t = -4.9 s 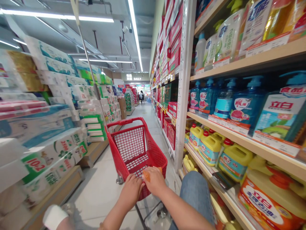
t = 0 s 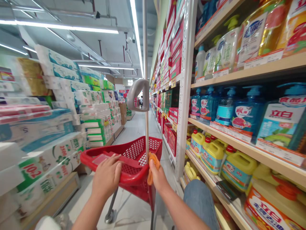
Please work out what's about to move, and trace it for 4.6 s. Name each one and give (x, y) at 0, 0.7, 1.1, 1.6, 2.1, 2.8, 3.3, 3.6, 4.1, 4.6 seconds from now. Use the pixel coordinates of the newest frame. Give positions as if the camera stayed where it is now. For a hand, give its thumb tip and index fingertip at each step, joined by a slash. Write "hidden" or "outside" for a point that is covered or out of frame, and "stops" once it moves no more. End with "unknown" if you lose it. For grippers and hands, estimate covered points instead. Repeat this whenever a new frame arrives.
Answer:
small red shopping cart with flag: (134, 165) (135, 162) (140, 164) (140, 165) (139, 165) (137, 166) (136, 166) (136, 169) (135, 172) (134, 170)
small orange cloth: (153, 164) (143, 164) (151, 156) (145, 152) (144, 155) (155, 151) (154, 156) (155, 157) (155, 156) (150, 157)
left hand: (123, 163)/(125, 162) (128, 154)/(126, 157) (126, 161)/(125, 162) (132, 161)/(128, 167) (134, 164)/(131, 174) (139, 160)/(144, 160) (139, 159)/(141, 161) (138, 159)/(140, 164) (135, 163)/(133, 169) (128, 171)/(126, 177)
right hand: (153, 161)/(150, 152) (142, 170)/(144, 152) (150, 163)/(152, 148) (145, 157)/(148, 145) (145, 155)/(146, 146) (150, 152)/(152, 146) (154, 157)/(157, 156) (156, 159)/(158, 158) (156, 161)/(157, 151) (150, 162)/(150, 153)

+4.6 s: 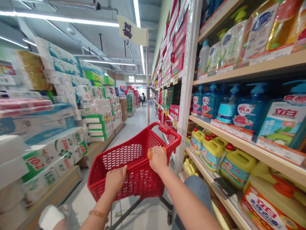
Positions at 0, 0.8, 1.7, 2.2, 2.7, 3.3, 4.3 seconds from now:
small red shopping cart with flag: (134, 166) (139, 164) (144, 162) (146, 160) (142, 159) (138, 161) (134, 165)
small orange cloth: (150, 154) (147, 159) (152, 172) (160, 171) (160, 171) (162, 177) (160, 170)
left hand: (128, 167)/(126, 172) (131, 184)/(127, 191) (136, 186)/(132, 189) (142, 185)/(141, 188) (148, 187)/(145, 189) (146, 182)/(142, 177) (136, 166)/(132, 167)
right hand: (149, 159)/(150, 150) (144, 161)/(145, 156) (150, 174)/(149, 171) (159, 176)/(158, 169) (159, 172)/(158, 167) (161, 176)/(158, 170) (159, 169)/(159, 164)

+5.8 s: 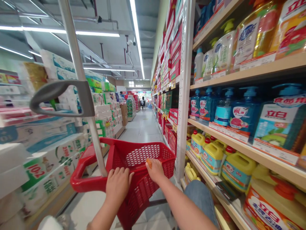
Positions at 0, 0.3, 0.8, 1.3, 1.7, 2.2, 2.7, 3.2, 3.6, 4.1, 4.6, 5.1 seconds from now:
small red shopping cart with flag: (137, 174) (138, 174) (138, 171) (138, 166) (134, 165) (133, 164) (136, 165) (138, 167) stops
small orange cloth: (149, 164) (139, 167) (142, 164) (145, 160) (149, 168) (146, 171) (141, 166) (140, 157) (136, 157) (145, 153) (154, 150) (153, 157)
left hand: (133, 171)/(129, 174) (129, 174)/(132, 171) (106, 174)/(101, 185) (113, 177)/(116, 183) (125, 173)/(124, 183) (126, 160)/(126, 161) (122, 158)/(124, 159) (122, 161)/(122, 162) (126, 164)/(124, 171) (127, 165)/(127, 175) (132, 165)/(138, 169) (135, 164)/(139, 165)
right hand: (146, 163)/(145, 162) (139, 168)/(138, 162) (141, 165)/(140, 161) (142, 161)/(139, 159) (144, 170)/(148, 158) (142, 172)/(141, 161) (141, 169)/(141, 155) (138, 160)/(139, 150) (137, 157)/(138, 152) (142, 153)/(144, 153) (150, 150)/(151, 149) (149, 157)/(151, 158)

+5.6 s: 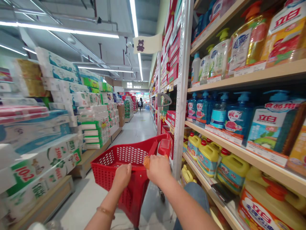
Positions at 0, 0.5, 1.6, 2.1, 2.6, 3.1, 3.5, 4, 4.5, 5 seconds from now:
small red shopping cart with flag: (129, 172) (127, 172) (131, 169) (135, 168) (137, 167) (138, 164) (139, 164) (136, 165) (134, 166) (132, 168)
small orange cloth: (147, 162) (142, 159) (133, 170) (141, 167) (141, 178) (143, 185) (151, 178) (150, 183) (158, 181) (162, 174)
left hand: (130, 161)/(132, 169) (132, 164)/(132, 173) (117, 183)/(114, 194) (123, 190)/(121, 200) (125, 187)/(124, 195) (135, 188)/(133, 195) (139, 190)/(138, 194) (142, 187)/(142, 190) (147, 179)/(144, 176) (143, 170)/(139, 171)
right hand: (147, 166)/(149, 162) (144, 163)/(146, 156) (131, 171)/(132, 164) (139, 169)/(139, 163) (141, 183)/(141, 174) (146, 189)/(146, 176) (151, 180)/(151, 172) (152, 180)/(151, 174) (157, 179)/(156, 174) (162, 173)/(161, 171)

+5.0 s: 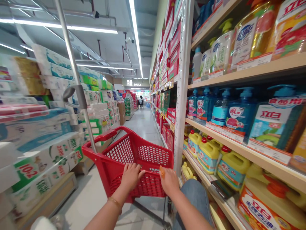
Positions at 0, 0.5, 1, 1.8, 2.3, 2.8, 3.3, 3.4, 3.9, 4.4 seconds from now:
small orange cloth: (162, 172) (153, 167) (148, 166) (140, 164) (146, 160) (140, 161) (143, 167) (133, 174) (138, 160) (133, 159)
left hand: (143, 169)/(139, 169) (138, 165)/(133, 165) (134, 164)/(128, 167) (132, 164)/(131, 167) (110, 163)/(103, 173) (114, 166)/(110, 178) (127, 164)/(127, 173) (132, 166)/(135, 173) (126, 154)/(125, 155) (126, 154)/(125, 157)
right hand: (162, 171)/(161, 169) (154, 167)/(154, 160) (148, 165)/(150, 158) (140, 163)/(140, 157) (145, 159)/(144, 156) (137, 162)/(136, 157) (137, 168)/(143, 155) (131, 172)/(137, 155) (137, 163)/(139, 151) (134, 163)/(137, 149)

